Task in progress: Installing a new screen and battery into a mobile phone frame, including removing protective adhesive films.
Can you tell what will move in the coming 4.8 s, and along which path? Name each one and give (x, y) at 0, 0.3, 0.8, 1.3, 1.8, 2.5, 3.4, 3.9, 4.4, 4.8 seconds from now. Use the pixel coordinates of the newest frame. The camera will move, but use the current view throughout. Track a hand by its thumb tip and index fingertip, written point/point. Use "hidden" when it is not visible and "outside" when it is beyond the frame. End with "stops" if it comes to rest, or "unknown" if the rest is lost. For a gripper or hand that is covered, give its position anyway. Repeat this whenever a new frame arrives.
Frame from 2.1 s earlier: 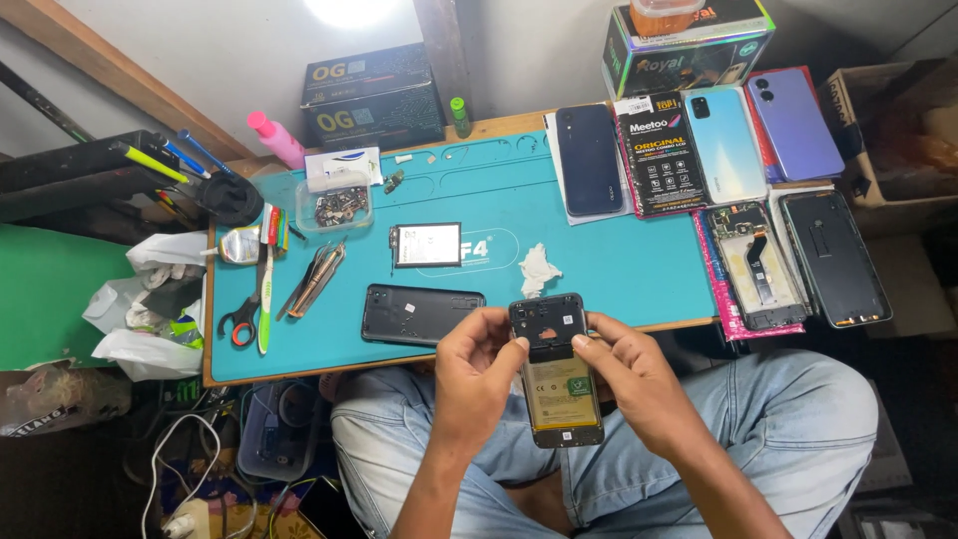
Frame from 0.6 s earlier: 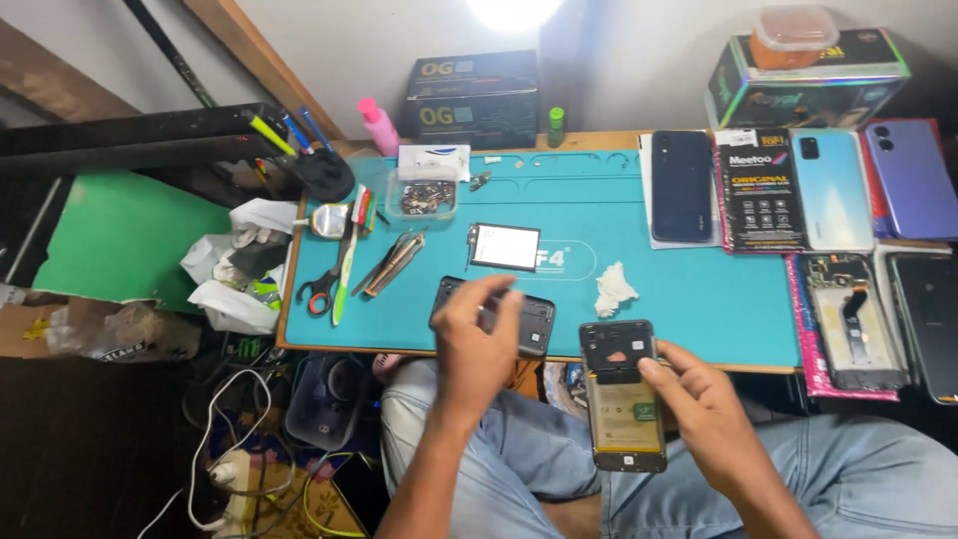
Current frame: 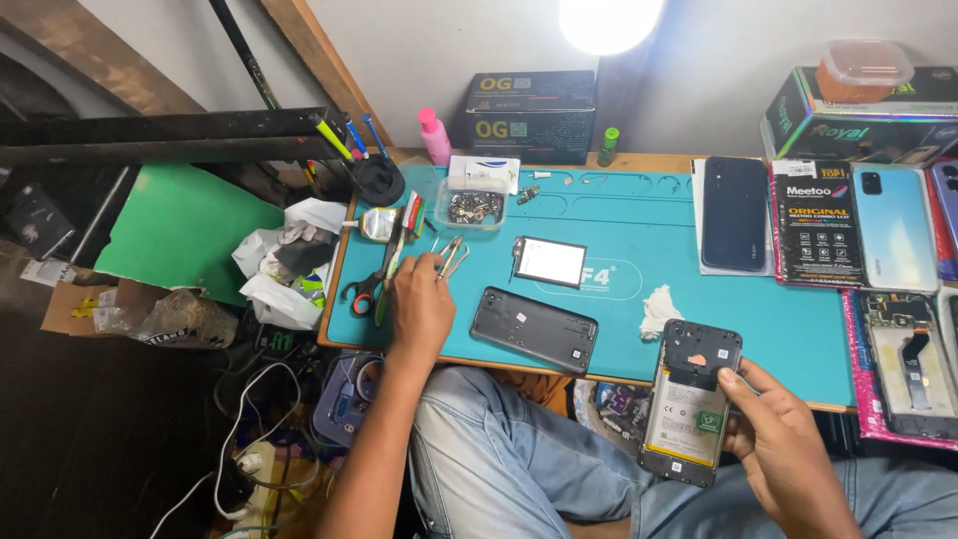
slim metal blade tool: (443, 262) (436, 263) (489, 335) (496, 342) (523, 355) (649, 373) (663, 385) (664, 392) stops
left hand: (439, 282)/(442, 261) (418, 279)/(434, 272) (485, 340)/(490, 324) (488, 347)/(493, 331) (511, 361)/(518, 345) (640, 381)/(649, 372) (644, 399)/(658, 389) stops
right hand: (724, 374)/(710, 352) (734, 376)/(719, 353) (737, 375)/(719, 352) (736, 374)/(720, 349) (732, 373)/(709, 354) (687, 374)/(678, 368) (701, 369)/(693, 367) stops

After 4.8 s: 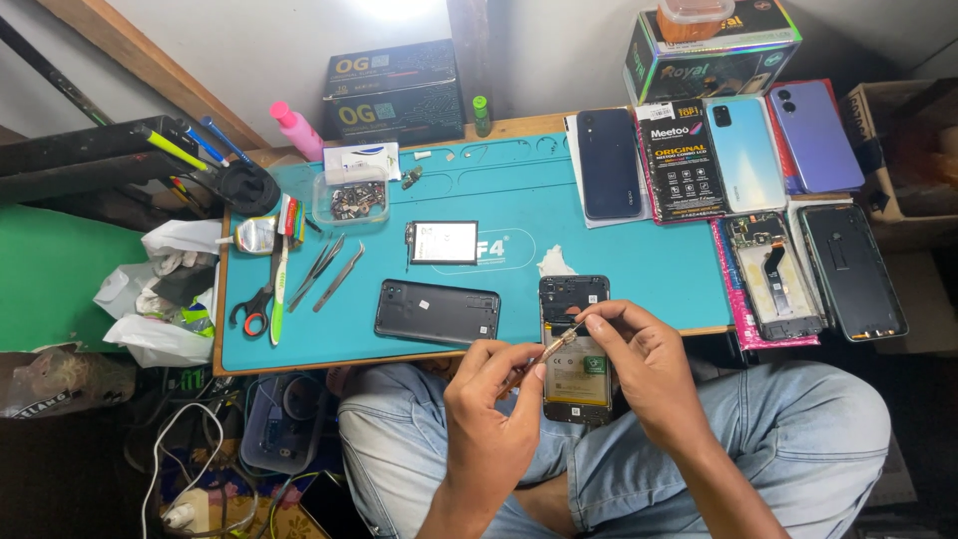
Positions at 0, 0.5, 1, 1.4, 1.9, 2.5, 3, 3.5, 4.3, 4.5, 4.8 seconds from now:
opened phone with exposed battery: (576, 350) (575, 363) (569, 381) (602, 340) (601, 336) (606, 323) (609, 320) (609, 320) (593, 340) stops
slim metal blade tool: (548, 353) (510, 326) (516, 303) (559, 315) (576, 326) (574, 321) (576, 317) (584, 308) (574, 320) (575, 323) (576, 333)
left hand: (536, 365)/(544, 350) (521, 336)/(520, 323) (557, 314)/(553, 314) (552, 327)/(561, 299) (568, 336)/(576, 325) (579, 324)/(586, 307) (586, 314)/(584, 306) (588, 308)/(583, 317) (576, 327)/(581, 324) (576, 329)/(580, 326) (573, 340)/(579, 341)
right hand: (591, 317)/(580, 323) (589, 330)/(569, 331) (580, 341)/(575, 284) (613, 320)/(597, 290) (612, 325)/(601, 288) (619, 319)/(614, 277) (619, 313)/(616, 273) (621, 314)/(617, 273) (611, 315)/(602, 320) (606, 317)/(598, 324) (612, 313)/(607, 318)

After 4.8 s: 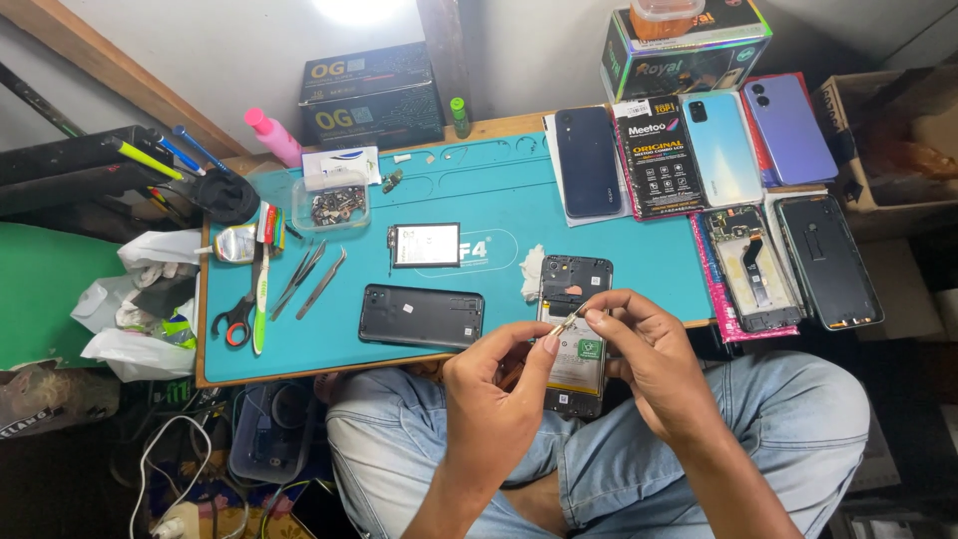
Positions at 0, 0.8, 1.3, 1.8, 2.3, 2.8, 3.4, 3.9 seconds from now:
opened phone with exposed battery: (575, 337) (575, 335) (576, 333) (580, 331) (582, 327) (589, 298) (592, 289) (594, 279)
slim metal blade tool: (555, 334) (557, 339) (560, 340) (567, 334) (569, 331) (562, 309) (562, 300) (564, 286)
left hand: (551, 340)/(558, 341) (552, 345)/(557, 344) (556, 347)/(561, 345) (562, 340)/(568, 339) (566, 337)/(569, 332) (552, 317)/(559, 315) (554, 307)/(563, 299) (565, 290)/(559, 292)
right hand: (592, 312)/(588, 317) (595, 312)/(591, 317) (597, 310)/(594, 316) (604, 308)/(599, 315) (601, 304)/(597, 312) (599, 299)/(630, 227) (600, 293)/(605, 240) (602, 288)/(610, 230)

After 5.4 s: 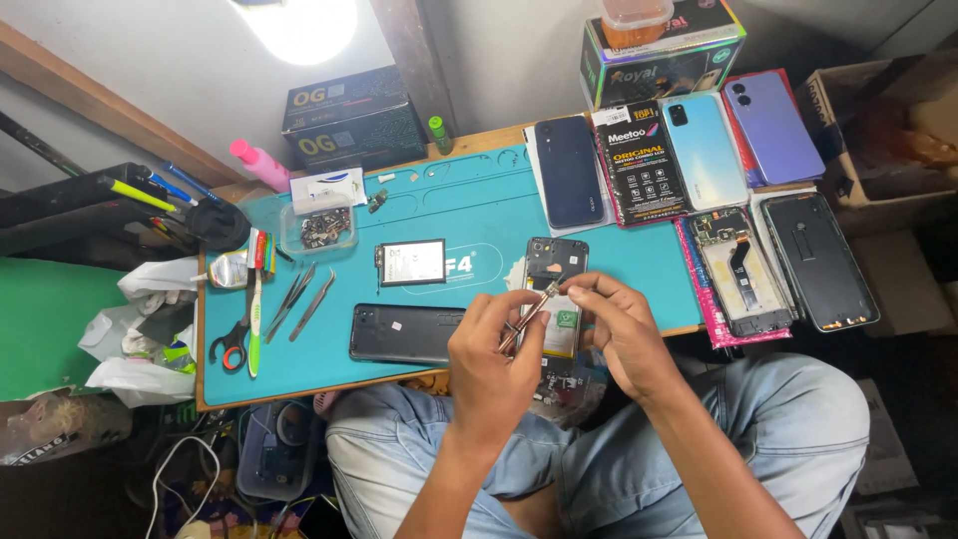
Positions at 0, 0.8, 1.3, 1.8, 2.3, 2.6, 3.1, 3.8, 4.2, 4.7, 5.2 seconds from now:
opened phone with exposed battery: (552, 311) (547, 319) (552, 313) (553, 311) (566, 299) (571, 289) (566, 291) (563, 287) (565, 287) (565, 286) (559, 305)
slim metal blade tool: (531, 313) (533, 324) (538, 321) (539, 319) (526, 315) (515, 303) (516, 301) (512, 301) (519, 293) (513, 297) (535, 303)
left hand: (539, 312)/(537, 300) (539, 324)/(541, 311) (537, 326)/(540, 325) (538, 325)/(543, 324) (519, 321)/(525, 315) (510, 308)/(513, 302) (510, 307)/(515, 302) (525, 301)/(506, 272) (513, 295)/(512, 299) (523, 287)/(507, 279) (521, 299)/(544, 319)
right hand: (573, 286)/(558, 286) (564, 303)/(557, 307) (573, 295)/(565, 295) (574, 295)/(566, 296) (569, 299)/(602, 224) (579, 296)/(593, 245) (574, 299)/(586, 249) (574, 301)/(582, 244) (574, 300)/(583, 244) (574, 300)/(582, 245) (569, 298)/(560, 297)

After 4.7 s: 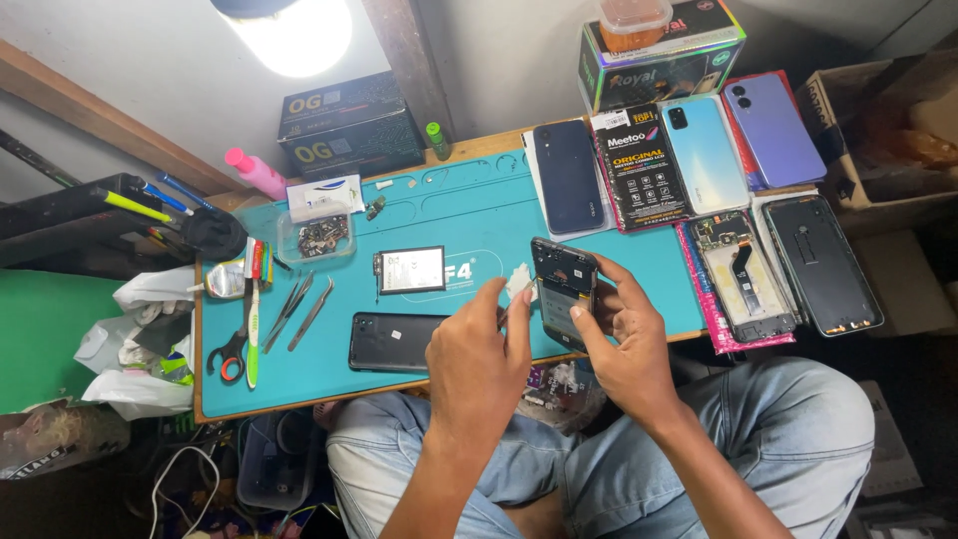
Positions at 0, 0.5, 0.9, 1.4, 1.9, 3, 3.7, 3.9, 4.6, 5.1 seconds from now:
opened phone with exposed battery: (566, 295) (559, 314) (554, 318) (560, 311) (565, 309) (565, 287) (566, 284) (565, 285) (573, 297) (565, 308)
slim metal blade tool: (513, 307) (536, 314) (539, 320) (542, 332) (542, 328) (551, 322) (566, 309) (555, 320) (533, 328) (529, 338)
left hand: (523, 297)/(506, 288) (522, 310)/(545, 329) (526, 319)/(550, 335) (529, 329)/(547, 351) (533, 328)/(542, 340) (553, 328)/(557, 301) (563, 313)/(549, 347) (578, 321)/(548, 272) (550, 322)/(548, 312) (542, 333)/(541, 320)
right hand: (575, 309)/(582, 253) (570, 307)/(560, 305) (567, 312)/(564, 312) (577, 305)/(571, 308) (569, 308)/(574, 249) (576, 302)/(576, 249) (579, 303)/(578, 248) (575, 302)/(577, 249) (582, 299)/(575, 286) (572, 307)/(568, 308)

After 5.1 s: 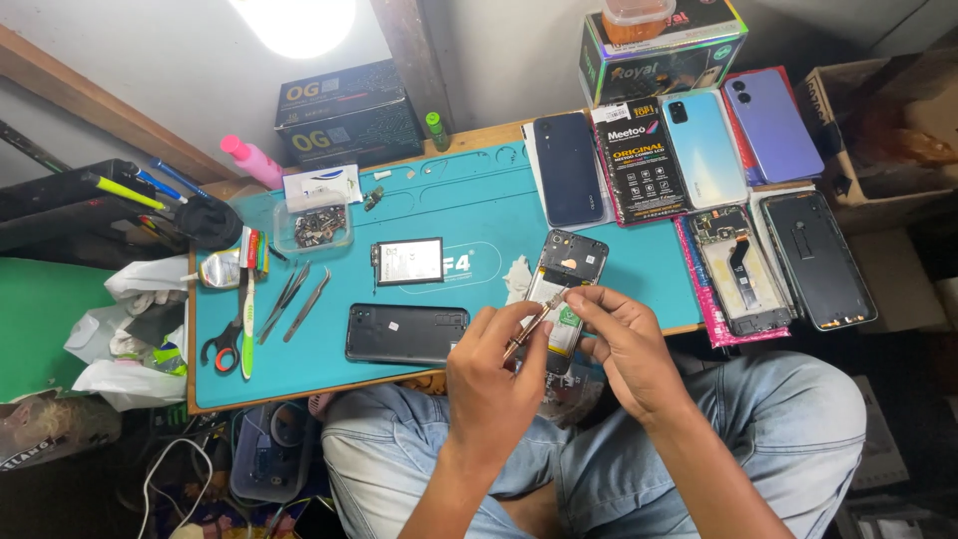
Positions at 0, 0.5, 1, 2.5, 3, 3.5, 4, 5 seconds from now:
slim metal blade tool: (530, 328) (538, 334) (533, 341) (517, 292) (508, 298) (507, 300) (517, 286) (542, 323)
left hand: (543, 323)/(541, 310) (550, 334)/(547, 324) (546, 335)/(548, 322) (516, 295)/(522, 280) (521, 287)/(500, 264) (522, 297)/(505, 261) (518, 287)/(514, 282) (545, 329)/(542, 320)
right hand: (572, 299)/(568, 299) (579, 294)/(576, 294) (577, 294)/(574, 301) (569, 318)/(578, 251) (578, 320)/(571, 257) (580, 321)/(570, 258) (580, 321)/(570, 259) (570, 305)/(558, 314)

